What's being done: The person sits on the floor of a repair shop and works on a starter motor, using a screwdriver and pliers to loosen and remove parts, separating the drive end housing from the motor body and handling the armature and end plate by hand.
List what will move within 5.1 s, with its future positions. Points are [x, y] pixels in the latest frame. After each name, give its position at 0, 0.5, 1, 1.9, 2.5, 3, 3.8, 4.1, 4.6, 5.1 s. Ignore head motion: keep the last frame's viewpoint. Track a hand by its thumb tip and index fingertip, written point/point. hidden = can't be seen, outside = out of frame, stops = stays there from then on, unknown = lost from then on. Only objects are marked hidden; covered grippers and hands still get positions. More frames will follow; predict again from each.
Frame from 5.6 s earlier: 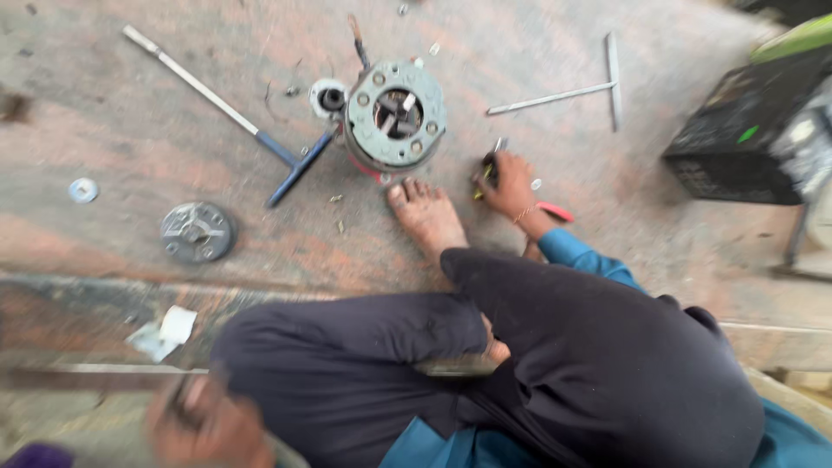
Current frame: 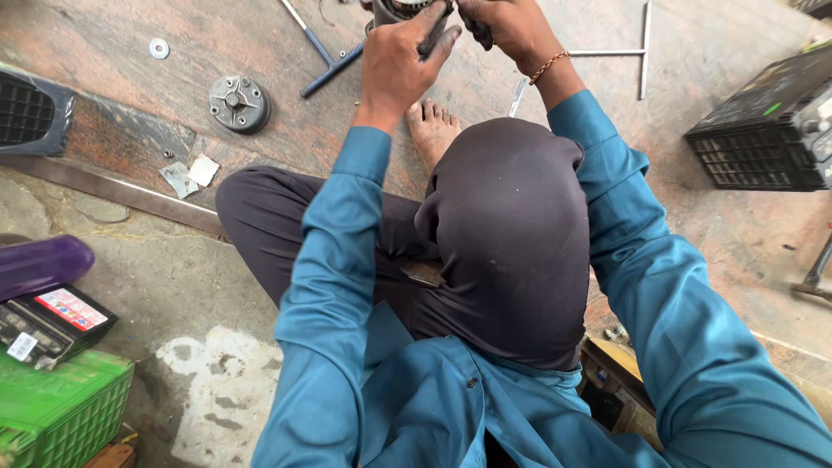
round metal brush holder plate: hidden outside outside [402, 6] [398, 6] [409, 1] outside outside outside [414, 7]
small yellow-handled screwdriver: hidden hidden [497, 101] outside [437, 9] [447, 1] outside outside outside outside
black cylindrical starter motor body: [406, 10] [409, 18] [402, 1] outside stops
left hand: [476, 14]/outside outside unknown
right hand: outside/[450, 12] outside/[452, 5] [459, 77]/[456, 86] outside [431, 32]/outside [471, 13]/[425, 5] [456, 13]/[417, 13] [455, 17]/[415, 13] [452, 13]/[411, 3] [468, 34]/[425, 18]

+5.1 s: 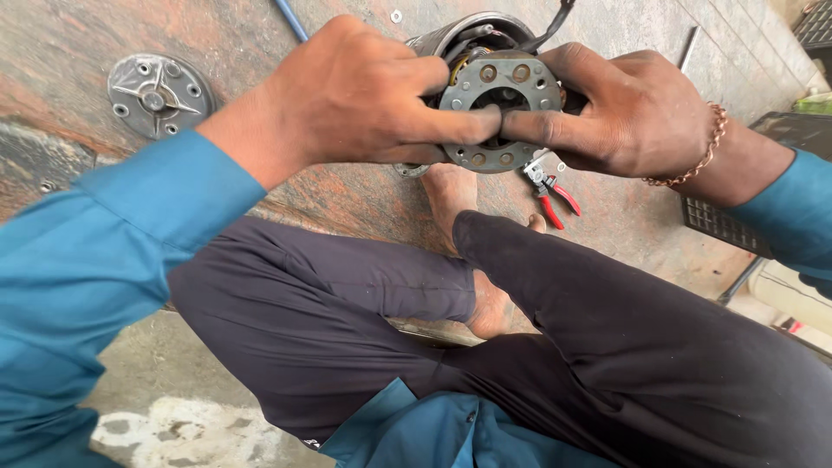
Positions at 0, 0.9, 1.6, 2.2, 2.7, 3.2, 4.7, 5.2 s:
round metal brush holder plate: [501, 112] [513, 97] [523, 114] [517, 128] [519, 128] [520, 127] [541, 139] [536, 136]
small yellow-handled screwdriver: [586, 123] [594, 137] [609, 100] [582, 134] [586, 129] [588, 129] [606, 97] [607, 115]
left hand: [450, 134]/[482, 127] [449, 118]/[496, 95] [456, 150]/[457, 77] [496, 172]/[492, 93] [502, 164]/[486, 116] [495, 171]/[486, 110] [503, 189]/[502, 148] [496, 190]/[502, 137]
right hand: [553, 142]/[509, 124] [536, 131]/[548, 104] [554, 148]/[558, 79] [512, 170]/[523, 115] [515, 158]/[527, 116] [515, 177]/[523, 123] [509, 175]/[531, 114] [513, 168]/[526, 128]

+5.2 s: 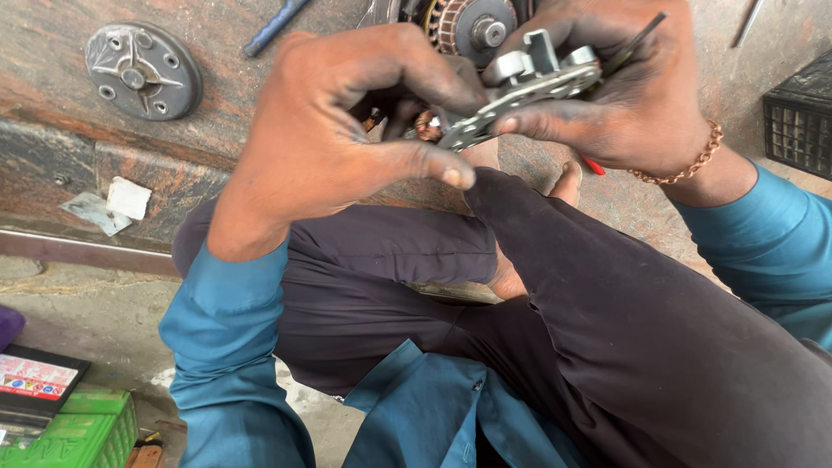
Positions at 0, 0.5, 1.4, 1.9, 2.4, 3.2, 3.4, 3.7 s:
round metal brush holder plate: [520, 96] [537, 83] [511, 72] [493, 60] [487, 79] [481, 94] [486, 91] [481, 74]
small yellow-handled screwdriver: [621, 55] [590, 84] hidden hidden hidden hidden hidden hidden
left hand: [466, 170]/[465, 108] [488, 161]/[480, 111] [465, 88]/[443, 73] [453, 55]/[422, 34] [445, 72]/[421, 29] [444, 74]/[433, 44] [446, 70]/[441, 44] [441, 44]/[434, 54]
right hand: [501, 132]/[517, 80] [541, 82]/[546, 72] unknown

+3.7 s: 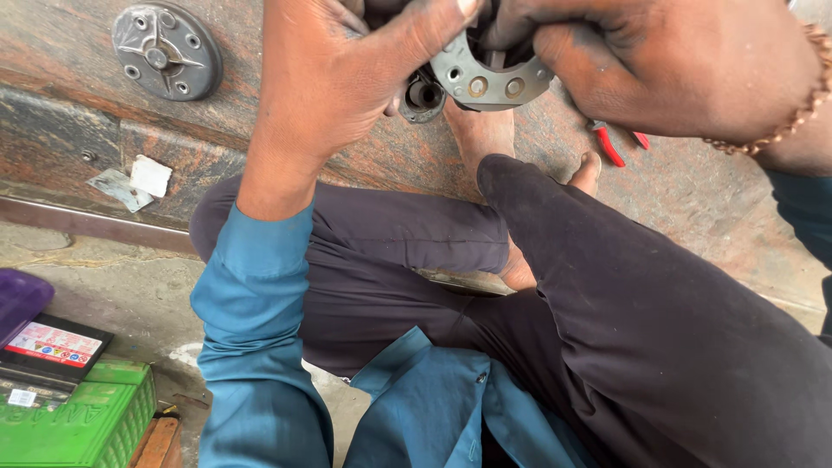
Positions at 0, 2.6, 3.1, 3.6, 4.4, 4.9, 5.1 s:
right hand: [547, 29]/[528, 34] [555, 34]/[566, 27] [553, 34]/[559, 23] [546, 35]/[553, 20] [574, 38]/[573, 19] unknown

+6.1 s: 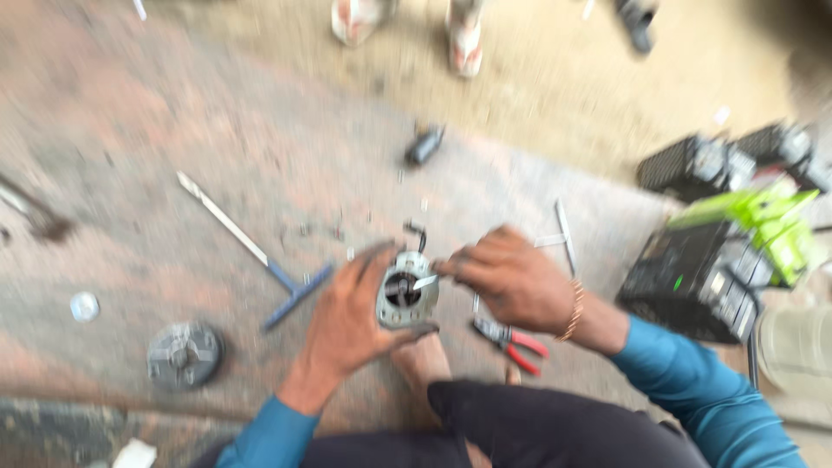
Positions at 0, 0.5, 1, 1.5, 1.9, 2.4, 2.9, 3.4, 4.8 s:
round metal brush holder plate: [407, 291] [408, 297] [404, 305] [400, 308] stops
small yellow-handled screwdriver: [433, 278] [408, 295] [406, 298] [404, 302] [411, 301] [416, 305] [421, 310] [423, 304] [402, 311]
black cylindrical starter motor body: [406, 309] [389, 327] [383, 341] [390, 330] [395, 326] stops
left hand: [430, 334]/[394, 251] [429, 337]/[401, 255] [430, 348]/[399, 259] [432, 350]/[395, 260] [433, 349]/[397, 258] [427, 350]/[400, 265] [411, 354]/[404, 267] [434, 356]/[404, 264] [437, 350]/[400, 264]
right hand: [472, 290]/[442, 272] [441, 301]/[427, 295] [432, 301]/[421, 294] [443, 306]/[433, 297] [433, 319]/[444, 297] [439, 335]/[447, 311] [439, 334]/[448, 327] [449, 319]/[455, 306] [440, 306]/[447, 297]

